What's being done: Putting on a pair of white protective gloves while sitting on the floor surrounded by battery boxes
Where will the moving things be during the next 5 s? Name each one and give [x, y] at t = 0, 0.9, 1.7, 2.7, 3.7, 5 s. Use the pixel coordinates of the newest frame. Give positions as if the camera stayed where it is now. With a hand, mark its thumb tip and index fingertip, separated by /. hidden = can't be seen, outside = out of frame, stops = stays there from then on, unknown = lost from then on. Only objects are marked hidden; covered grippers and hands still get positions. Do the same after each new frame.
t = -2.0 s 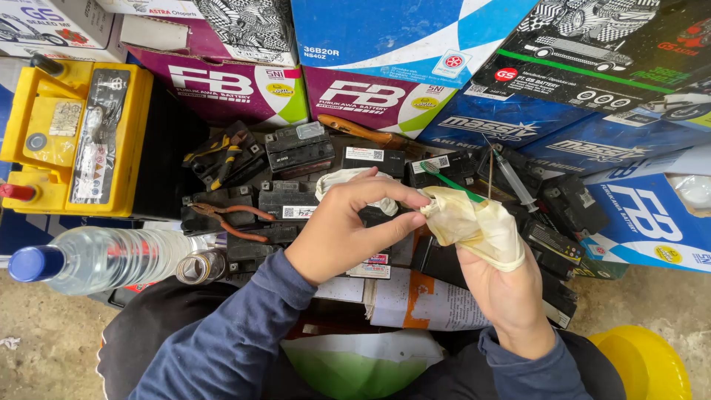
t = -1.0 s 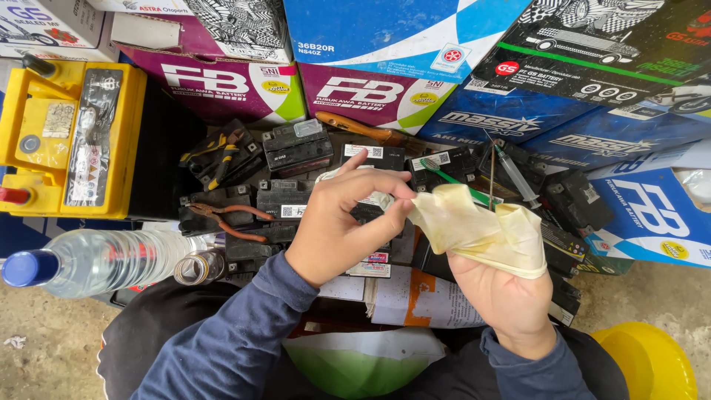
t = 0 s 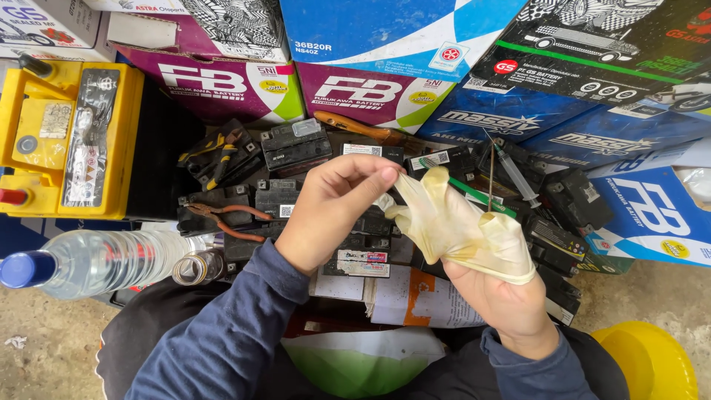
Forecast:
stained white latex glove: [461, 228] [467, 207] [472, 193] [493, 216] [510, 222] [477, 238]
left hand: [391, 176]/[399, 172] [462, 269]/[461, 242] [425, 239]/[430, 239] [474, 290]/[466, 283] [382, 173]/[390, 174] [404, 215]/[408, 220]
right hand: [505, 219]/[429, 176] [501, 203]/[452, 161] [442, 207]/[454, 179] [485, 184]/[452, 172] [613, 205]/[458, 152] [543, 216]/[431, 173]

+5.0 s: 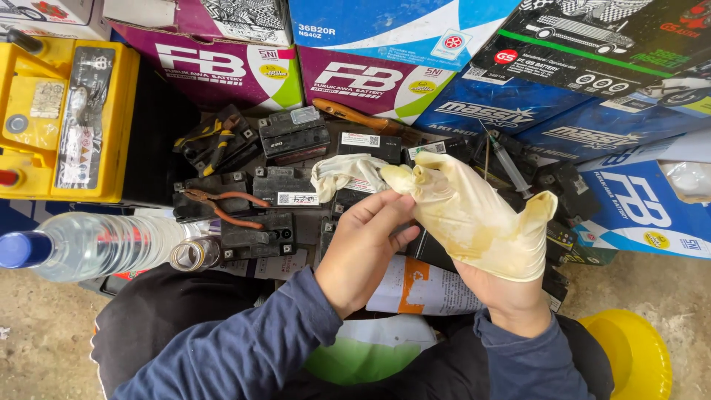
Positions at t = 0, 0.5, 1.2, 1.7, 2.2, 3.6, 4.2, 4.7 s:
stained white latex glove: [480, 222] [469, 212] [493, 213] [541, 210] [481, 221] [440, 221] [437, 232] [444, 230]
left hand: [407, 201]/[411, 205] [388, 180]/[400, 180] [452, 259]/[457, 260] [468, 290]/[454, 293] [416, 221]/[415, 186] [415, 201]/[406, 194] [395, 215]/[404, 207] [397, 216]/[407, 228]
right hand: [548, 199]/[436, 158] [556, 209]/[430, 134] [536, 174]/[502, 192] [544, 169]/[546, 140] [431, 189]/[469, 144] [372, 241]/[415, 153] [369, 251]/[386, 188] [393, 236]/[392, 190]

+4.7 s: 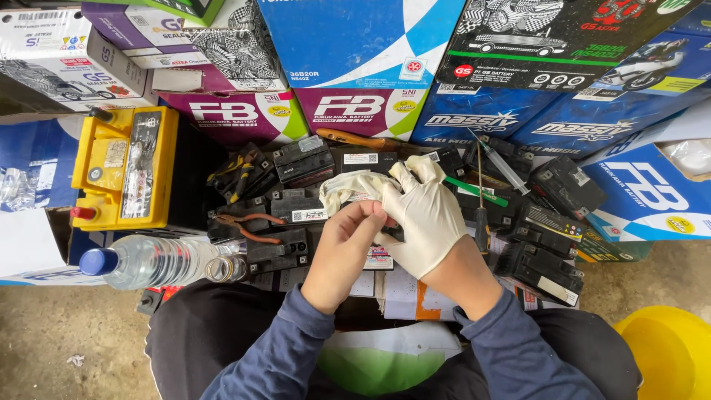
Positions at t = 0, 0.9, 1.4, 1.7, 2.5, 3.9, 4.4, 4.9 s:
stained white latex glove: [423, 218] [420, 214] [404, 234] [398, 232] [387, 247] [392, 255] [460, 214] [473, 223]
left hand: [382, 211]/[393, 221] [364, 204]/[366, 197] [358, 199]/[369, 194] [336, 171]/[346, 155] [343, 165]/[348, 179] [376, 176]/[387, 173] [433, 284]/[441, 266] [449, 294]/[439, 299]
right hand: [379, 227]/[372, 188] [395, 221]/[366, 184] [367, 237]/[342, 228] [361, 240]/[338, 230] [350, 261]/[338, 253] [346, 277]/[324, 238] [464, 187]/[445, 153] [476, 184]/[460, 168]

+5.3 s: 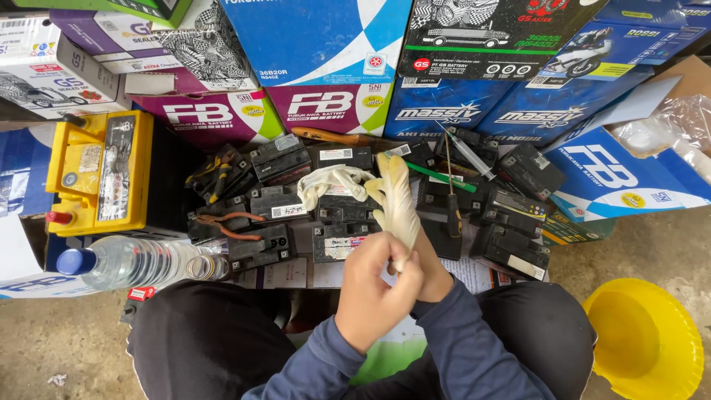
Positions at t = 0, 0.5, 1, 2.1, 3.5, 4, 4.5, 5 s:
stained white latex glove: [398, 202] [438, 210] [417, 185] [386, 180] [391, 200] [398, 196] [400, 191] [411, 197]
left hand: [412, 257]/[396, 275] [418, 274]/[404, 288] [406, 265]/[399, 244] [396, 227]/[402, 228] [395, 260]/[403, 239] [387, 231]/[383, 230] [382, 235]/[381, 227] [384, 233]/[402, 207]
right hand: [384, 194]/[395, 156] [497, 154]/[432, 148] [344, 185]/[417, 107] [367, 198]/[382, 184] [378, 215]/[379, 208] [370, 195]/[367, 181] [365, 186]/[368, 176] [396, 189]/[388, 170]

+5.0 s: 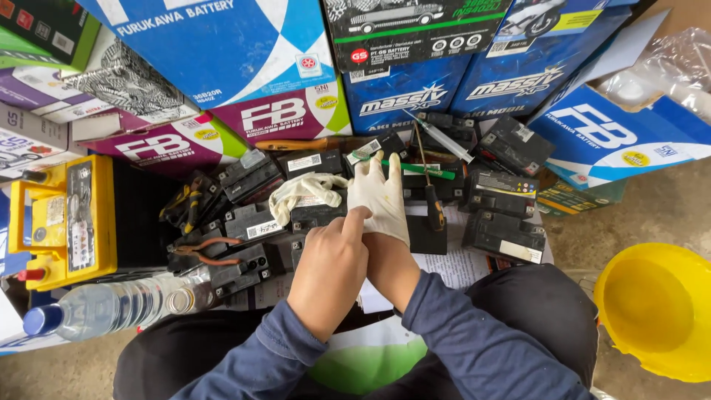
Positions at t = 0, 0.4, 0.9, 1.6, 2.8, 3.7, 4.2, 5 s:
stained white latex glove: [378, 200] [374, 198] [387, 202] [399, 201] [379, 220] [372, 210] [407, 200] [441, 197]
left hand: [349, 245]/[365, 214] [362, 253]/[364, 238] [371, 274]/[371, 267] [391, 278]/[387, 286] [310, 192]/[306, 169] [288, 201]/[281, 175] [393, 276]/[389, 252] [394, 286]/[398, 293]
right hand: [365, 193]/[356, 174] [344, 202]/[342, 165] [327, 182]/[364, 201] [352, 165]/[384, 168] [395, 161]/[309, 143] [421, 152]/[328, 109] [471, 152]/[402, 99] [480, 146]/[454, 110]

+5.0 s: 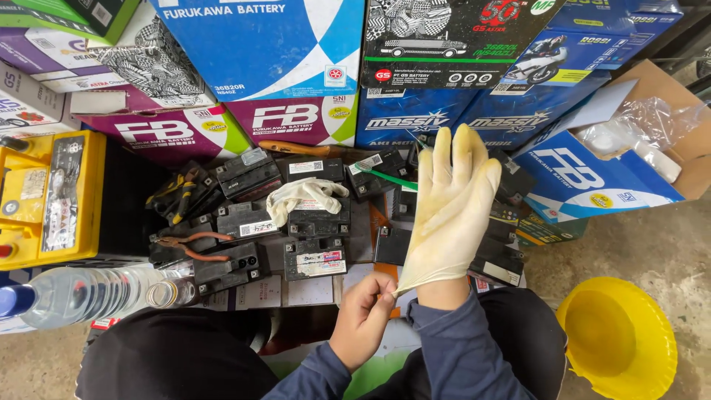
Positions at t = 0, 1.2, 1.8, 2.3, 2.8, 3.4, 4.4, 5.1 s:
stained white latex glove: [448, 213] [409, 225] [406, 238] [388, 252] [377, 267] [370, 245] [351, 249] [366, 246]
left hand: [389, 295]/[392, 302] [360, 254]/[356, 243] [312, 192]/[314, 186] [318, 207]/[334, 198] [327, 235]/[331, 231] [345, 205]/[344, 202] [298, 175]/[304, 172] [289, 185]/[293, 181]
right hand: [498, 170]/[472, 135] [456, 185]/[333, 161] [448, 191]/[317, 186] [329, 263]/[309, 184] [310, 295]/[304, 232] [315, 240]/[331, 181] [299, 258]/[297, 182] [315, 238]/[342, 166]

